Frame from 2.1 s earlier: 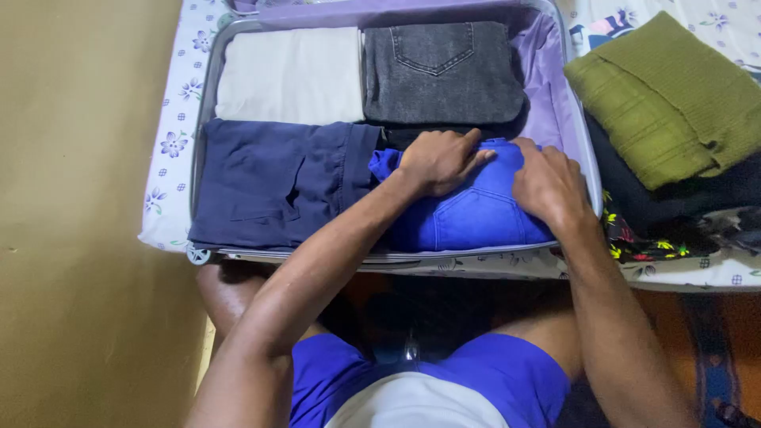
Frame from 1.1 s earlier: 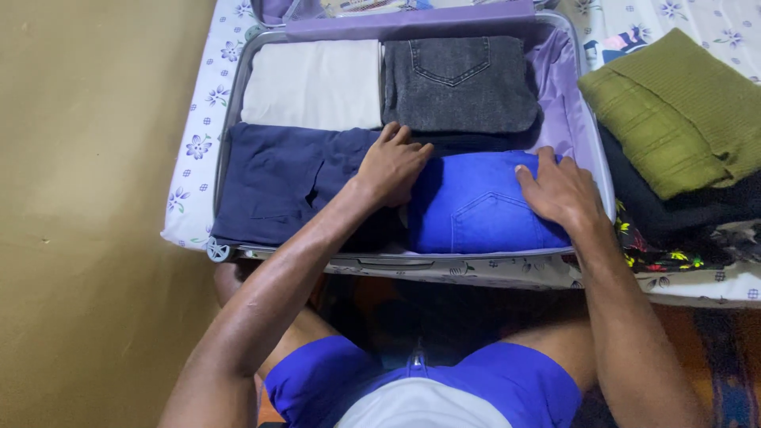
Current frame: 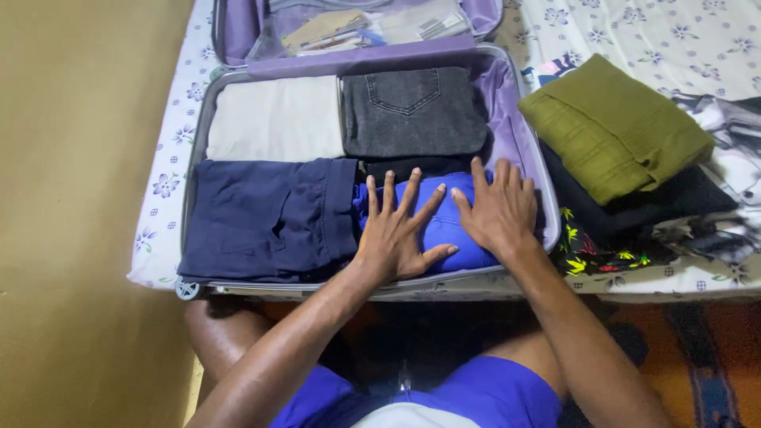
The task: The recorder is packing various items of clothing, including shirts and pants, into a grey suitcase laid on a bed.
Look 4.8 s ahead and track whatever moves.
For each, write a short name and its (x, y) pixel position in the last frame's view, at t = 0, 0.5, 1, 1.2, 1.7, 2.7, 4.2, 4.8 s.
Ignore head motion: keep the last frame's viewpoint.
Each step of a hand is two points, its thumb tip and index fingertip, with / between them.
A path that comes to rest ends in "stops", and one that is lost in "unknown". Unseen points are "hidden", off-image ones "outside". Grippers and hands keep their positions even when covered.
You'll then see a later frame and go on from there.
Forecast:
olive green knit sweater: (612, 128) (612, 128) (612, 128) (618, 135) (626, 128) (303, 178) (248, 117) (326, 128)
left hand: (455, 251)/(441, 186) (458, 259)/(438, 188) (564, 163)/(558, 162) (575, 155)/(567, 169) (622, 135)/(606, 122) (289, 158)/(261, 114) (222, 112)/(212, 86) (309, 115)/(293, 104)
right hand: (455, 194)/(477, 159) (566, 187)/(597, 108) (628, 133)/(681, 94) (639, 122)/(675, 113) (639, 140)/(676, 107) (344, 145)/(345, 135) (269, 94)/(294, 85) (349, 101)/(343, 97)

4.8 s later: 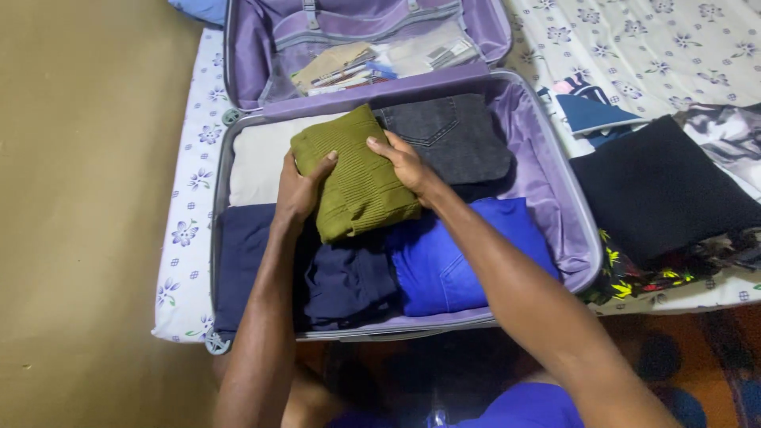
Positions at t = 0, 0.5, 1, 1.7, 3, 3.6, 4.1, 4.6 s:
olive green knit sweater: (354, 174) (384, 153) (489, 129) (473, 125) (550, 95) (517, 108) stops
left hand: (332, 159)/(310, 146) (355, 141)/(320, 121) (497, 103)/(459, 82) (450, 109)/(428, 102) (501, 161)/(504, 118) (500, 154)/(494, 146) (504, 155)/(499, 133) (503, 163)/(501, 127)
right hand: (372, 140)/(361, 134) (394, 119)/(400, 86) (508, 106)/(526, 83) (484, 97)/(515, 56) (539, 95)/(601, 65) (520, 119)/(545, 50) (522, 109)/(546, 46) (511, 100)/(547, 39)

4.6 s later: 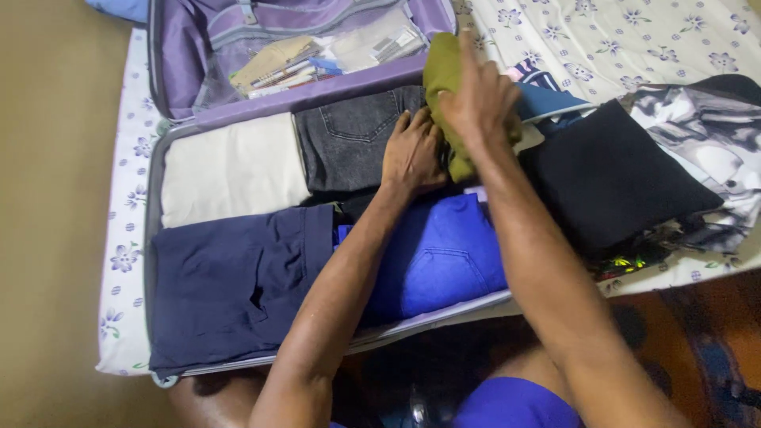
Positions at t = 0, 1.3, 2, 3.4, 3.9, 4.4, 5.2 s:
olive green knit sweater: (449, 105) (465, 104) (480, 106) stops
bright blue folded jeans: (434, 259) (434, 259) (434, 259) (401, 248) (398, 245) (392, 255) (392, 255)
left hand: (442, 165)/(437, 129) (424, 176)/(417, 141) (434, 150)/(417, 92) (489, 282)/(483, 255) (494, 279)/(489, 260) (504, 236)/(500, 228) (606, 198)/(553, 181)
right hand: (444, 100)/(472, 37) (441, 140)/(426, 95) (439, 170)/(423, 130) (492, 251)/(491, 232) (494, 258)/(499, 245) (514, 220)/(500, 202) (590, 197)/(603, 161)

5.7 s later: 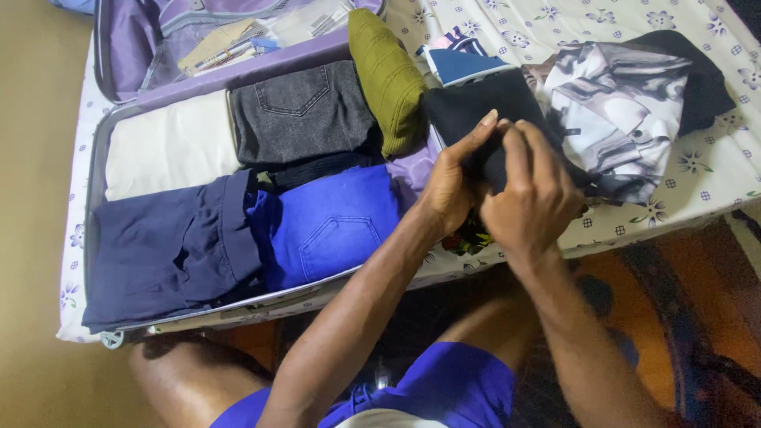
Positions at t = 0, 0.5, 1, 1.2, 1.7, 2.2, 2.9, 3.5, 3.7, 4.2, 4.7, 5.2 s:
black folded garment: (493, 125) (410, 147) (421, 162) (441, 160) (422, 149) (416, 160) (408, 163) (417, 178) (422, 188) (419, 175) stops
left hand: (485, 125)/(505, 127) (369, 166)/(390, 157) (377, 171)/(405, 169) (406, 167)/(408, 164) (398, 162)/(377, 146) (429, 232)/(372, 161) (446, 239)/(374, 167) (396, 179)/(363, 134) (401, 181)/(376, 145) (397, 167)/(369, 135) (406, 155)/(373, 133) (406, 159)/(378, 133)
right hand: (497, 170)/(511, 127) (427, 200)/(453, 136) (437, 183)/(442, 145) (445, 176)/(458, 140) (412, 174)/(446, 105) (412, 193)/(428, 134) (383, 162)/(412, 93) (396, 115)/(392, 58) (374, 134)/(370, 83) (388, 134)/(400, 81) (392, 137)/(402, 86) (414, 148)/(418, 120)

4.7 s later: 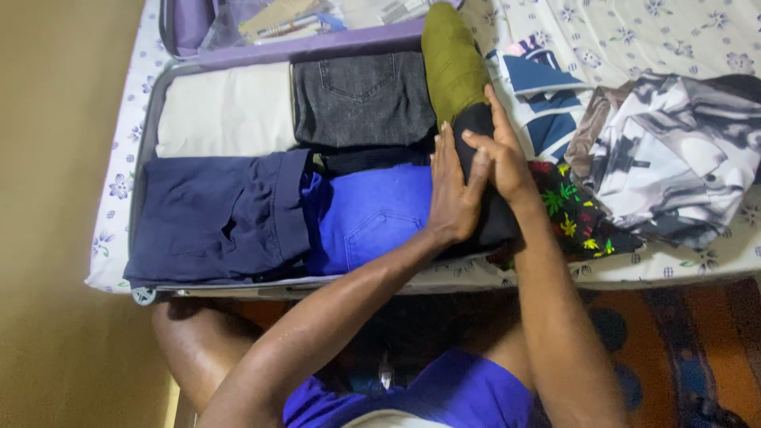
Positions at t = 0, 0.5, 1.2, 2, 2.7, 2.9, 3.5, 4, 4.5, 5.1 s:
black folded garment: (485, 178) (489, 183) (486, 177) (469, 184) stops
left hand: (486, 158)/(446, 128) (484, 162)/(453, 130) (493, 157)/(452, 127) (305, 194)/(276, 142) (310, 206)/(282, 152) (314, 200)/(283, 155) (315, 223)/(277, 177) (243, 222)/(217, 170) (246, 224)/(202, 182) (234, 213)/(186, 178)
right hand: (470, 136)/(487, 86) (490, 152)/(495, 124) (482, 171)/(499, 125) (326, 224)/(322, 172) (316, 193)/(342, 192) (327, 174)/(357, 171) (310, 187)/(325, 181) (228, 230)/(237, 177) (230, 257)/(226, 197) (249, 213)/(247, 160)

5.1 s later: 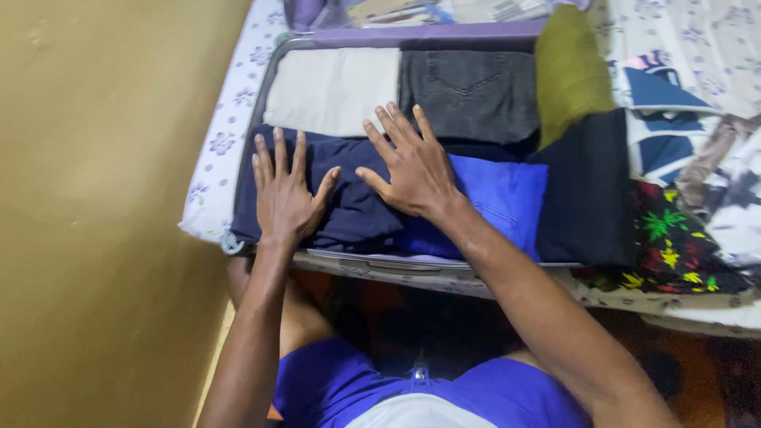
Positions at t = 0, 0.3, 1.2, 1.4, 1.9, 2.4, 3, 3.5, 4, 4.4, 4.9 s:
black shorts with colorful leaf print: (672, 240) (672, 240) (672, 240) (672, 240) (672, 240) (664, 211) (711, 202) (631, 228) (503, 232) (467, 226) (457, 155)
left hand: (341, 173)/(301, 130) (403, 186)/(367, 134) (582, 233)/(562, 161) (579, 225)/(569, 169) (594, 228)/(602, 204) (624, 278)/(630, 277) (659, 265)/(658, 253) (596, 197)/(621, 215) (456, 236)/(475, 244) (400, 233)/(425, 237) (418, 146)/(430, 139)
right hand: (360, 174)/(368, 121) (468, 163)/(479, 121) (636, 189)/(647, 153) (632, 262)/(673, 191) (617, 258)/(651, 210) (659, 231)/(676, 205) (755, 216)/outside (577, 305)/(635, 244) (633, 249)/(681, 188) (571, 252)/(621, 168) (521, 154)/(555, 97)

